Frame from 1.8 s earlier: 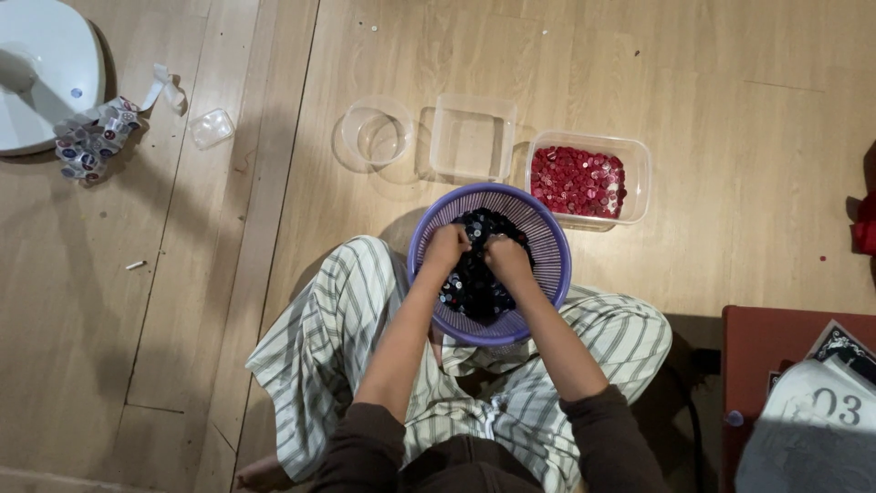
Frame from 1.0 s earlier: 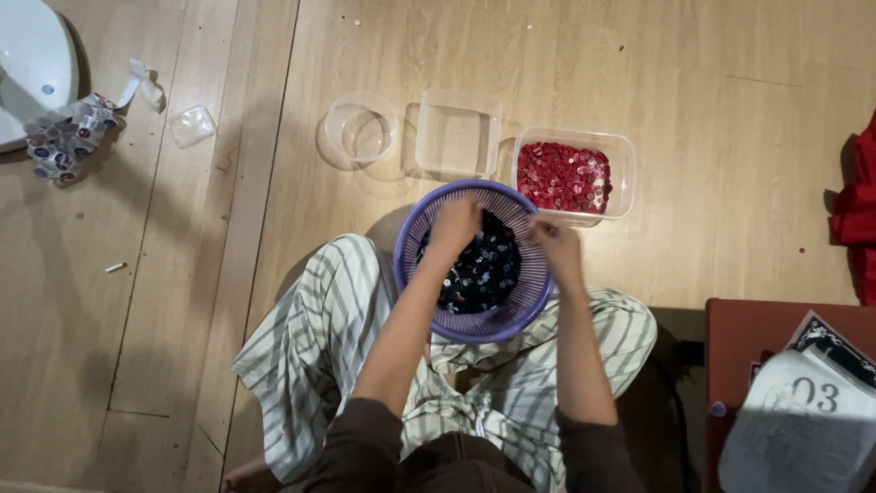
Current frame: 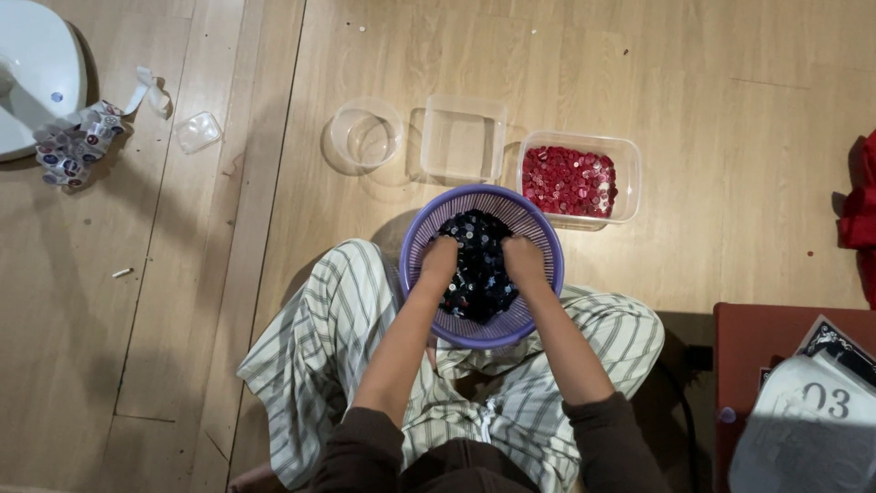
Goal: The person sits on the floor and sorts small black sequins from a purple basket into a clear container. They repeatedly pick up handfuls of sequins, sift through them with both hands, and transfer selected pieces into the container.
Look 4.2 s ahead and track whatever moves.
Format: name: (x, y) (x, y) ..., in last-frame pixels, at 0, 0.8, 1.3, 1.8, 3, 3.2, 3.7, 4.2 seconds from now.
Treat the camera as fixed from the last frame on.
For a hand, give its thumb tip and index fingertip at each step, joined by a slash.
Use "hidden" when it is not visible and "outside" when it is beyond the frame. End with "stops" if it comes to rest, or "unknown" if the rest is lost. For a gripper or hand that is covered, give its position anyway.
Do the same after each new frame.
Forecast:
small red button: hidden hidden hidden hidden (499, 240) (498, 240) (498, 240) (564, 199)
left hand: (448, 260)/(448, 255) (532, 201)/(539, 181) (457, 244)/(457, 244) (470, 288)/(460, 290) (479, 250)/(481, 241) (481, 247)/(482, 228) (462, 245)/(468, 248) (488, 221)/(490, 222)
right hand: (509, 250)/(508, 252) (503, 248)/(499, 242) (507, 267)/(490, 261) (510, 261)/(506, 253) (503, 239)/(501, 228) (501, 246)/(502, 223) (501, 241)/(498, 234) (562, 210)/(563, 199)

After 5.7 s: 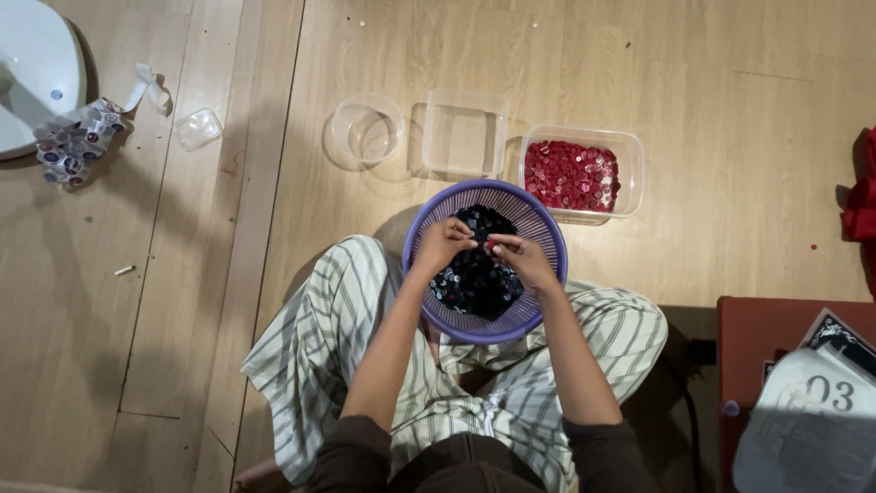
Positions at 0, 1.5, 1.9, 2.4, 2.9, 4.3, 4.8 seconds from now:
small red button: (489, 246) (582, 172) hidden hidden hidden hidden hidden
handful of black buttons: hidden hidden (479, 283) (481, 245) hidden hidden hidden
left hand: (475, 247)/(471, 234) (479, 222)/(477, 213) (459, 305)/(470, 259) (484, 261)/(475, 227) (459, 230)/(460, 221) (481, 242)/(484, 236) (478, 242)/(484, 244)
right hand: (491, 250)/(490, 234) (574, 182)/(579, 164) (483, 301)/(489, 260) (476, 273)/(484, 235) (512, 229)/(511, 221) (502, 248)/(506, 237) (495, 242)/(497, 235)

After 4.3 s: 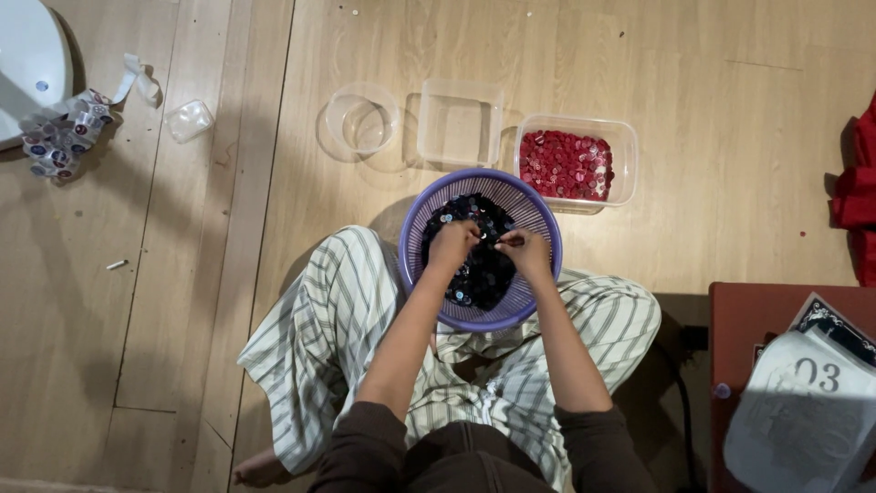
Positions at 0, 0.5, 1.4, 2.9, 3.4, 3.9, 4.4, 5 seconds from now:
small red button: (498, 244) (492, 241) (582, 170) hidden hidden hidden hidden hidden
small red button: hidden hidden hidden hidden (467, 223) (524, 176) hidden hidden
small red button: hidden hidden hidden (490, 242) (489, 241) (496, 243) (541, 192) hidden
left hand: (477, 242)/(480, 236) (473, 242)/(480, 244) (517, 194)/(514, 195) (477, 240)/(471, 217) (467, 225)/(464, 210) (532, 186)/(528, 172) (461, 233)/(465, 230) (470, 236)/(471, 235)
right hand: (498, 248)/(502, 237) (491, 242)/(493, 235) (573, 178)/(578, 165) (491, 235)/(495, 222) (496, 237)/(500, 216) (493, 243)/(496, 230) (523, 192)/(534, 192) (489, 253)/(489, 253)

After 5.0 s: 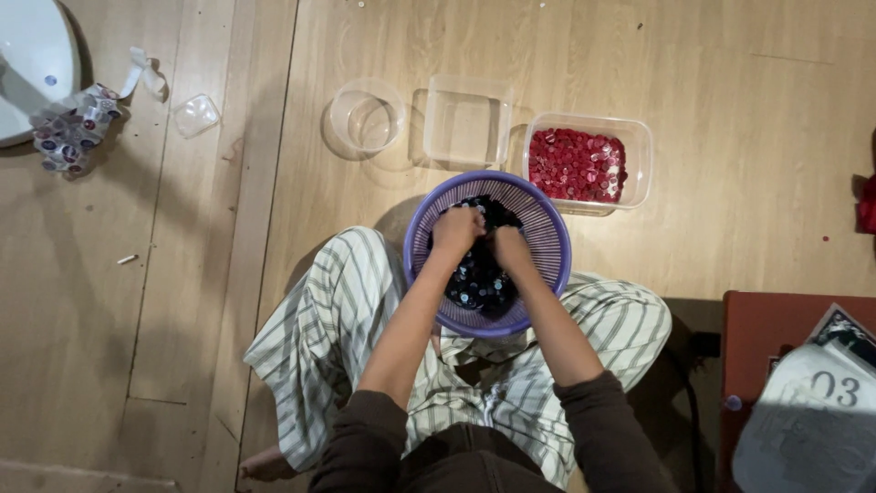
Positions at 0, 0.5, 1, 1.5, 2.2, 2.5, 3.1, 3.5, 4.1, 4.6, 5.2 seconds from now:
small red button: (480, 222) (523, 185) hidden hidden hidden hidden hidden hidden hidden hidden hidden
left hand: (479, 228)/(480, 227) (528, 194)/(527, 180) (467, 231)/(469, 228) (464, 230)/(468, 233) (517, 187)/(512, 186) (511, 175)/(505, 177) (441, 212)/(447, 222) (445, 210)/(450, 217) (444, 211)/(450, 218) (450, 209)/(451, 214) (448, 214)/(451, 207)
right hand: (498, 245)/(498, 245) (498, 241)/(502, 237) (501, 266)/(497, 261) (486, 227)/(483, 216) (494, 221)/(499, 220) (523, 221)/(522, 220) (478, 219)/(478, 217) (455, 260)/(454, 252) (493, 241)/(484, 230) (487, 260)/(484, 252) (490, 271)/(489, 272)

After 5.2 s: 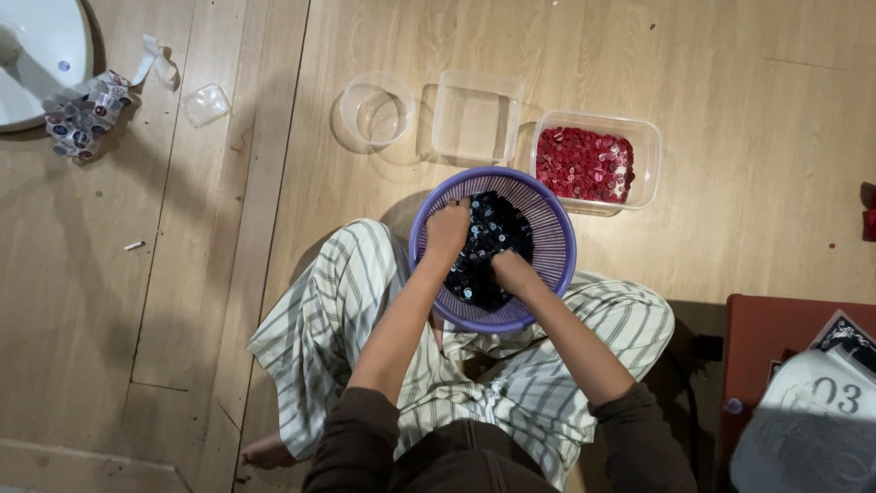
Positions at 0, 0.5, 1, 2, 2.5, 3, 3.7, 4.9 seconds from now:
small red button: hidden (477, 204) (560, 153) hidden hidden hidden hidden hidden
small red button: hidden (491, 260) (499, 252) (503, 241) (505, 238) (523, 230) (534, 222) hidden
left hand: (461, 213)/(464, 207) (476, 207)/(478, 206) (562, 172)/(568, 151) (471, 286)/(467, 272) (470, 263)/(467, 265) (469, 231)/(471, 221) (475, 228)/(477, 232) (564, 196)/(569, 166)
right hand: (500, 271)/(499, 272) (492, 265)/(487, 257) (488, 253)/(486, 250) (505, 247)/(501, 234) (506, 243)/(504, 228) (525, 234)/(530, 214) (527, 234)/(527, 224) (515, 243)/(519, 238)

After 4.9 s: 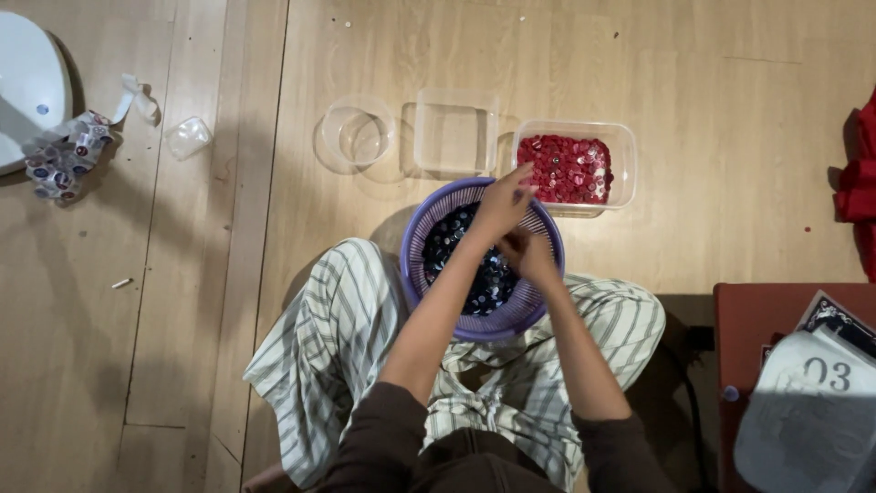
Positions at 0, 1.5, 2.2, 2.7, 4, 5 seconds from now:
small red button: (502, 242) (568, 176) hidden hidden hidden hidden
handful of black buttons: hidden hidden hidden hidden (484, 273) (472, 257)
left hand: (533, 192)/(535, 162) (443, 253)/(441, 239) (448, 287)/(447, 250) (448, 300)/(445, 253) (475, 309)/(469, 254) (479, 291)/(467, 266)
right hand: (493, 241)/(496, 237) (563, 173)/(571, 176) (489, 250)/(490, 250) (561, 237)/(564, 235) (494, 244)/(489, 240) (471, 290)/(469, 276)

